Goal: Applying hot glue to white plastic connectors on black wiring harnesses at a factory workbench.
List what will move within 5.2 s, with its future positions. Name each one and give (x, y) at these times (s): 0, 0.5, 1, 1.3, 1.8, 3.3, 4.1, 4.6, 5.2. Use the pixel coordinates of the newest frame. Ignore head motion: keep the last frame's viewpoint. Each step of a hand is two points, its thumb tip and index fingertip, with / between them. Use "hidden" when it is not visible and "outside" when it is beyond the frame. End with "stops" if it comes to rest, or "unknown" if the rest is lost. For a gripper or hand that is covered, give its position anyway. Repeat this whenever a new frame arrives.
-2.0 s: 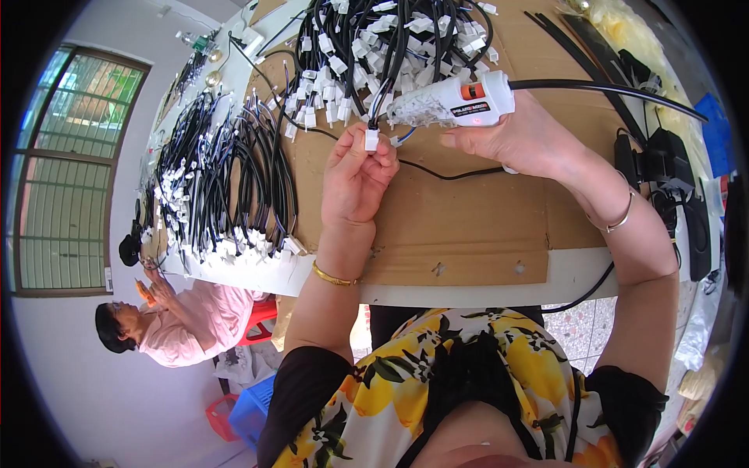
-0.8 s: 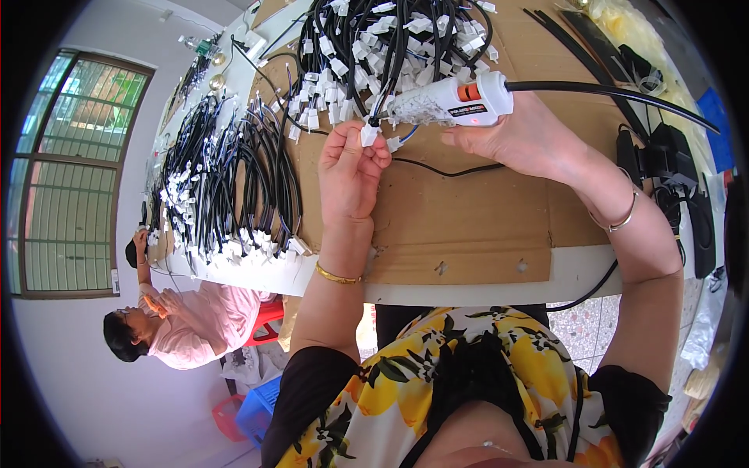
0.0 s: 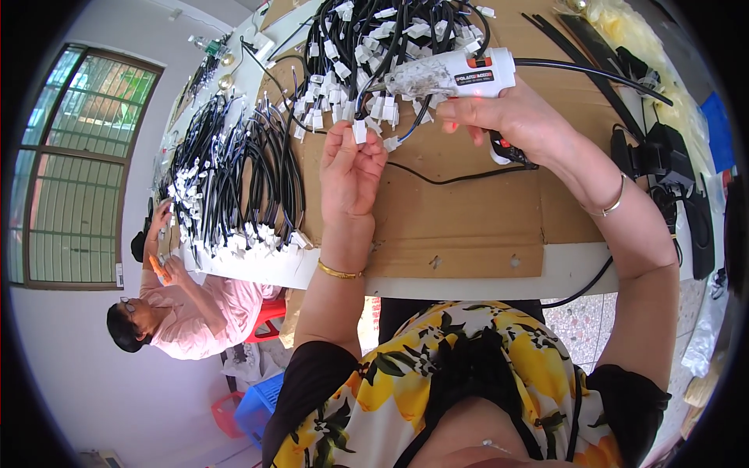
white hot glue gun: (459, 74) (490, 31) (495, 41) (488, 54) (477, 69) (477, 81) (466, 90) (461, 82) (466, 82)
black wiring harness with white connectors: (377, 77) (335, 27) hidden hidden hidden hidden hidden hidden hidden
left hand: (347, 131)/(349, 123) (318, 74)/(303, 72) (83, 58)/(82, 60) (157, 200)/(155, 202) (233, 257)/(234, 259) (270, 287)/(270, 289) (481, 320)/(480, 312) (642, 301)/(657, 290) (620, 280)/(628, 277)
right hand: (445, 108)/(443, 105) (474, 52)/(465, 80) (481, 60)/(472, 87) (478, 71)/(474, 93) (475, 85)/(478, 102) (486, 99)/(488, 107) (466, 108)/(464, 111) (460, 98)/(460, 106) (454, 92)/(451, 106)

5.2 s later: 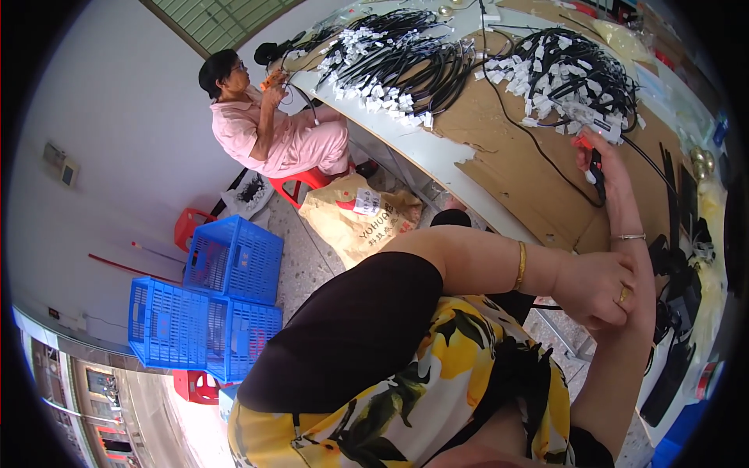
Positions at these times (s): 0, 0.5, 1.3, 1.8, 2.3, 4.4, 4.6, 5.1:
white hot glue gun: (598, 126) (595, 125) (593, 122) (591, 127) (593, 128) (614, 105) (614, 105) (615, 93)
black wiring harness with white connectors: hidden hidden hidden hidden hidden (576, 139) (575, 149) (567, 53)
left hand: (602, 324)/(610, 320) (595, 335)/(608, 330) (482, 68)/(483, 63) (515, 53)/(509, 51) (534, 47)/(525, 47) (551, 153)/(562, 158) (558, 154)/(569, 162) (556, 89)/(562, 88)
right hand: (588, 124)/(580, 133) (586, 127)/(579, 135) (586, 129)/(578, 133) (582, 133)/(576, 140) (583, 135)/(579, 141) (608, 117)/(598, 123) (610, 117)/(600, 123) (610, 111)/(603, 118)

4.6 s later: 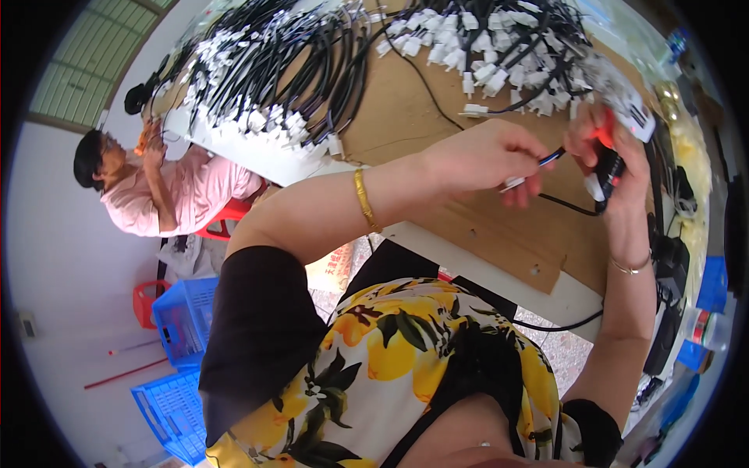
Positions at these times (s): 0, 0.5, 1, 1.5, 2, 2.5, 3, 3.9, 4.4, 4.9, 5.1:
white hot glue gun: (623, 105) (645, 113) (618, 113) (590, 120) (590, 118) (587, 119) (589, 119) (589, 120) (587, 119) (590, 118) (592, 115)
black wiring harness with white connectors: (557, 153) (529, 7) (525, 26) (518, 31) (520, 30) (523, 35) (534, 40) stops
left hand: (537, 169)/(548, 168) (518, 64)/(523, 57) (511, 86)/(516, 64) (506, 88)/(507, 69) (506, 88)/(504, 70) (508, 93)/(504, 75) (503, 89)/(501, 73) (504, 93)/(489, 68) stops
right hand: (621, 128)/(597, 124) (642, 152)/(616, 136) (609, 141)/(590, 132) (567, 143)/(566, 129) (569, 139)/(570, 127) (567, 140)/(566, 129) (569, 144)/(571, 134) (572, 141)/(575, 129) (569, 139)/(577, 140) (571, 139)/(579, 135) (571, 134)/(579, 133)

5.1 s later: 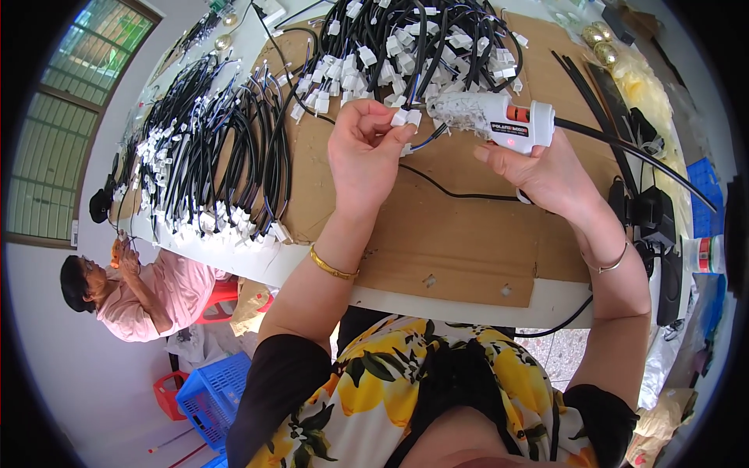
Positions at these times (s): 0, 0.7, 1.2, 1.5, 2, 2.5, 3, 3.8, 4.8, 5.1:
black wiring harness with white connectors: (420, 61) (425, 62) (432, 64) (430, 63) (426, 68) (430, 68) stops

